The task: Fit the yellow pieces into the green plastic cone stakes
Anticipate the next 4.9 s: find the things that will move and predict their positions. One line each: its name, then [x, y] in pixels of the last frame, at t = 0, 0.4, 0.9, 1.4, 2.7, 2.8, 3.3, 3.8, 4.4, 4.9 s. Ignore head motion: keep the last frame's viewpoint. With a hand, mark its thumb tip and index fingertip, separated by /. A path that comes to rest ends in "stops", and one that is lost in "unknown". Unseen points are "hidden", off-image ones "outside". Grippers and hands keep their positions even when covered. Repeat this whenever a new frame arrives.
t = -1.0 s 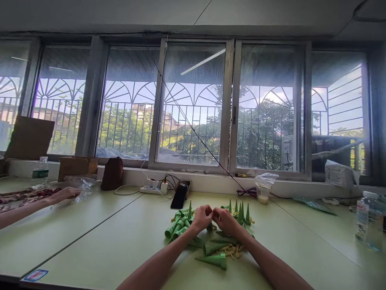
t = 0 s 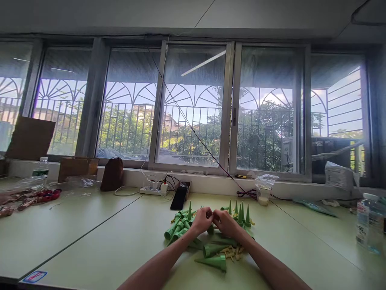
left hand: [211, 217]/[213, 219] [211, 217]/[213, 219] [211, 217]/[213, 219] [211, 217]/[213, 219] [211, 217]/[213, 220] [211, 217]/[213, 220] [212, 215]/[214, 216] [204, 210]/[206, 211] [203, 219]/[206, 215] [207, 227]/[207, 222]
right hand: [215, 220]/[215, 222] [215, 220]/[215, 222] [216, 220]/[215, 222] [215, 220]/[215, 222] [215, 220]/[215, 222] [215, 219]/[215, 222] [214, 216]/[215, 221] [217, 210]/[217, 217] [216, 211]/[212, 211] [217, 212]/[214, 214]

